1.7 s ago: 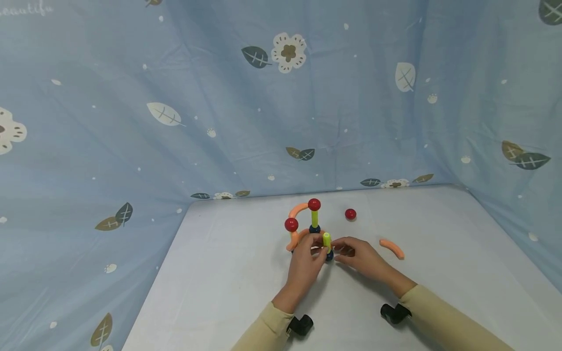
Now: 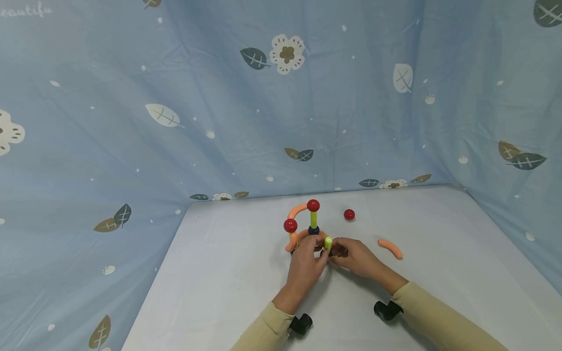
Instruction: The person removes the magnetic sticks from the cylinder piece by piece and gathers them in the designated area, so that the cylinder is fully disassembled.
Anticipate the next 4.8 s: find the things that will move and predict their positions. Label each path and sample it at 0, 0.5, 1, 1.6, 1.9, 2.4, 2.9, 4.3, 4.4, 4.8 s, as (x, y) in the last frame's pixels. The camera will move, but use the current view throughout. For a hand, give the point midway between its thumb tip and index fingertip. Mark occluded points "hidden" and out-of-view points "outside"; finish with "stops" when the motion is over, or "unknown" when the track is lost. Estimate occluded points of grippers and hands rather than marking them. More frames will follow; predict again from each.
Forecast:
lime green magnetic stick: (328, 245) (328, 247) (315, 252) (275, 244) (264, 238) (259, 232) (256, 234) (253, 241) stops
left hand: (326, 248) (327, 252) (315, 258) (274, 246) (262, 239) (255, 233) (250, 237) (270, 241) (277, 244) (291, 250)

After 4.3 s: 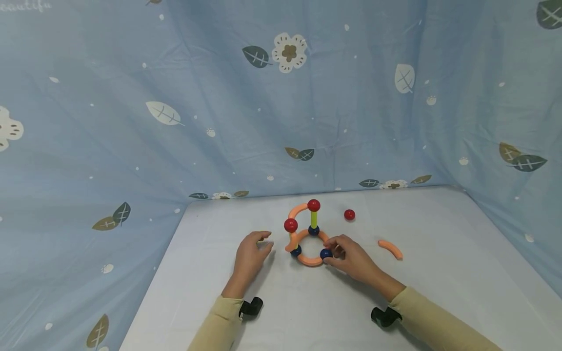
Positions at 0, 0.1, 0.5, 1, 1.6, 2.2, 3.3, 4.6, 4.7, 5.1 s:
orange curved magnetic stick: (292, 242) (292, 242) (292, 242) (301, 248) (317, 249) (317, 248) (317, 248) (317, 249) (319, 249) (331, 250)
red magnetic ball: (291, 225) (291, 225) (291, 225) (294, 231) (305, 237) stops
lime green magnetic stick: hidden hidden hidden (295, 245) (308, 251) stops
orange curved magnetic stick: (297, 210) (297, 210) (297, 210) (289, 215) (290, 227) stops
left hand: (270, 241) (277, 244) (292, 250) (294, 258) (304, 263) (302, 262) (295, 236) (307, 239) stops
right hand: (324, 256) (323, 257) (324, 257) (325, 246) (324, 236) (324, 236) (319, 245) (312, 244) (313, 245) (326, 245)

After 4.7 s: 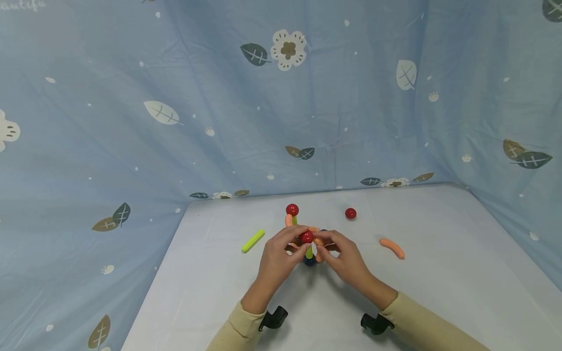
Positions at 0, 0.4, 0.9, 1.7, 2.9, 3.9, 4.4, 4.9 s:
orange curved magnetic stick: (320, 249) (332, 249) (366, 244) (415, 246) (417, 249) (421, 252) stops
left hand: (308, 239) (309, 239) (308, 240) (308, 240) (307, 238) (287, 227) (288, 224) (292, 225)
right hand: (313, 244) (327, 245) (362, 241) (409, 243) (413, 243) (359, 243) (324, 240) (303, 240)

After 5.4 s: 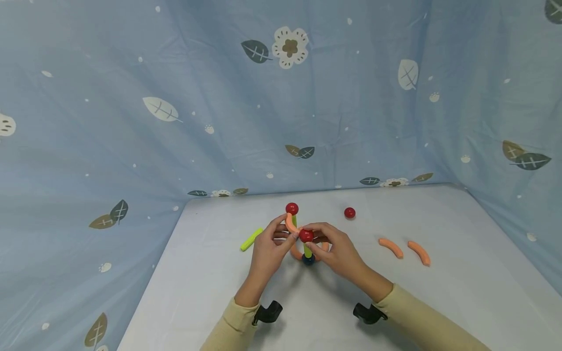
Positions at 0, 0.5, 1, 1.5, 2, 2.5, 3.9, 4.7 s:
left hand: (292, 224) (294, 227) (297, 232) (297, 233) (295, 236) (293, 239) (293, 245) (308, 247)

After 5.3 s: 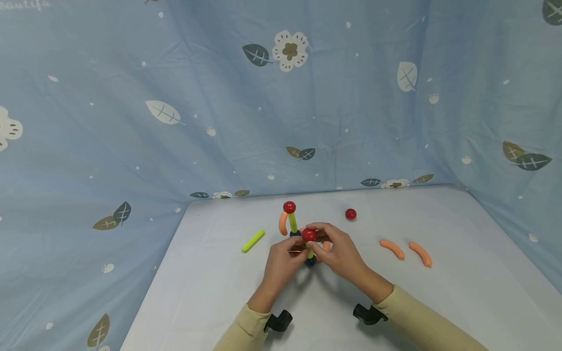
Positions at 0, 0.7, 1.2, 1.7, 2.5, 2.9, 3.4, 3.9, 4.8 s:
red magnetic ball: (309, 235) (332, 229) (362, 222) stops
right hand: (307, 238) (330, 232) (360, 223) (362, 218) (362, 217) (363, 217) (353, 226) (327, 252) (310, 262)

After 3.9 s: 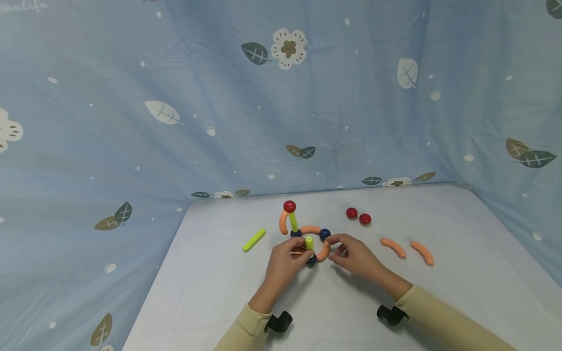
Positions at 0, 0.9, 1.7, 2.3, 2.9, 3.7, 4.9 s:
lime green magnetic stick: (309, 246) (310, 248) (312, 251) (312, 251) (309, 250) (309, 249) (284, 249)
left hand: (311, 251) (310, 252) (312, 256) (312, 257) (310, 255) (310, 255) (283, 260)
right hand: (328, 251) (310, 261) stops

